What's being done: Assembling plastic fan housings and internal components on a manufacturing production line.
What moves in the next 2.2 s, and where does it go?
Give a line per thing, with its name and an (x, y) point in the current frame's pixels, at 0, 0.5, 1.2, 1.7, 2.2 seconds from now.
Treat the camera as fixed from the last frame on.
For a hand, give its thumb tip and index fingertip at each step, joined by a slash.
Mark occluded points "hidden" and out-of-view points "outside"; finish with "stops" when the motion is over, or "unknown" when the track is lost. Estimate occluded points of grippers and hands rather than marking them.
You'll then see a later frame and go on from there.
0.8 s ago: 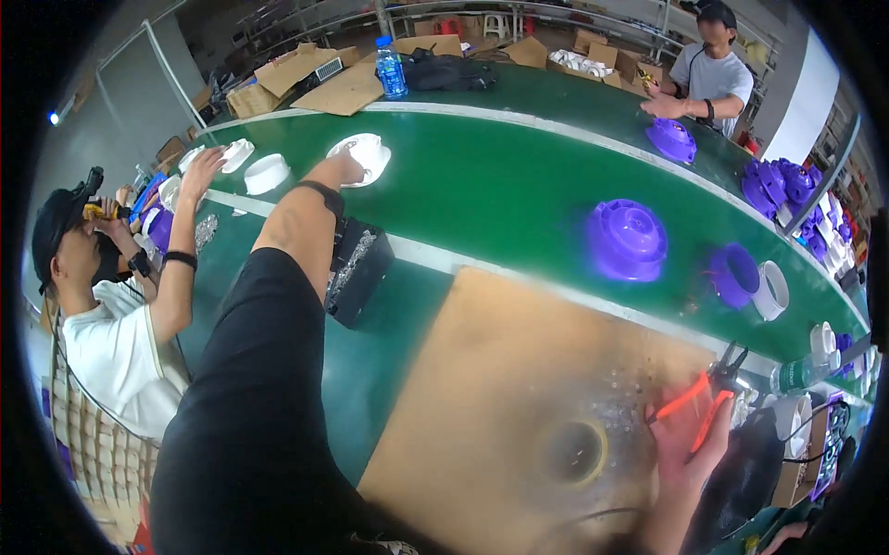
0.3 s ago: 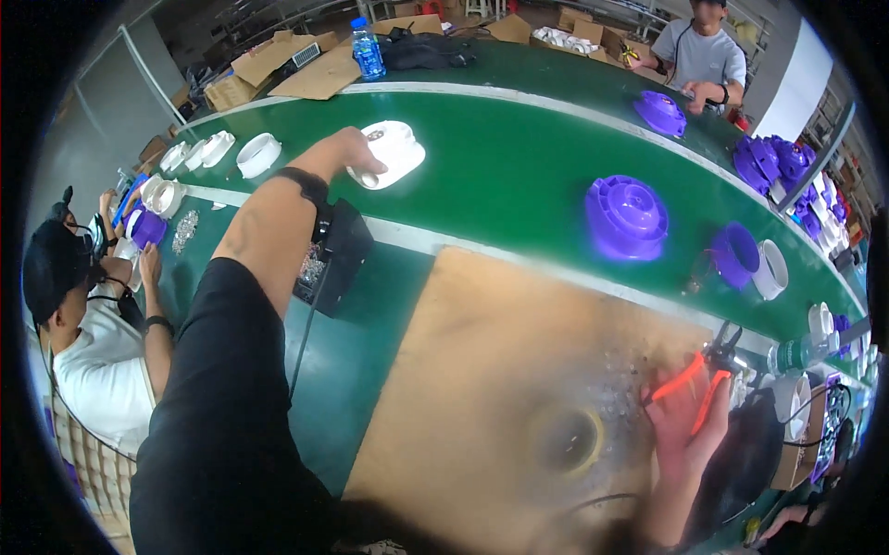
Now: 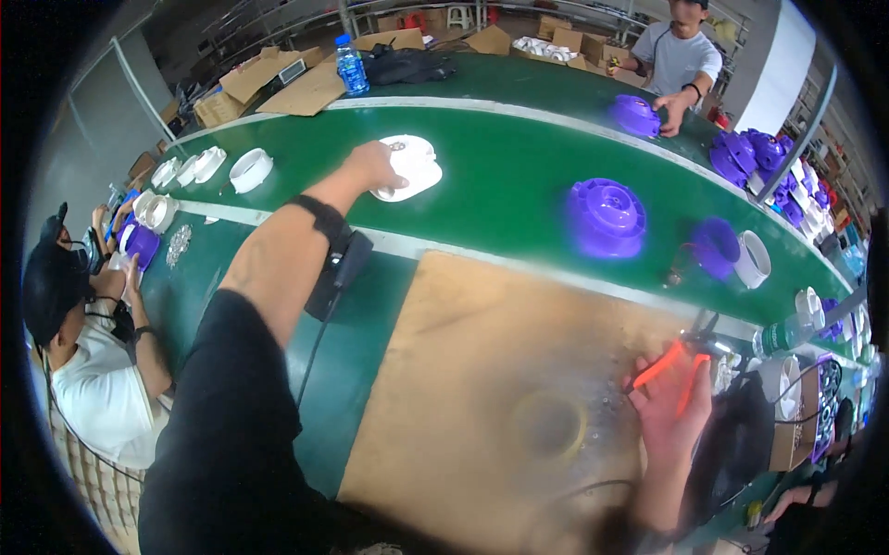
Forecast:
white plastic fan housing: (406, 166) (536, 258) (539, 367) (527, 386) (432, 306)
orange-handled wire strippers: (688, 355) (685, 349) (654, 372) (664, 436) (521, 491)
left hand: (404, 185)/(380, 167) (482, 323)/(473, 302) (489, 432)/(469, 385) (446, 393)/(473, 306) (379, 309)/(386, 248)
right hand: (713, 362)/(676, 342) (710, 363)/(673, 341) (649, 412)/(628, 371) (581, 448)/(629, 382) outside/(476, 482)

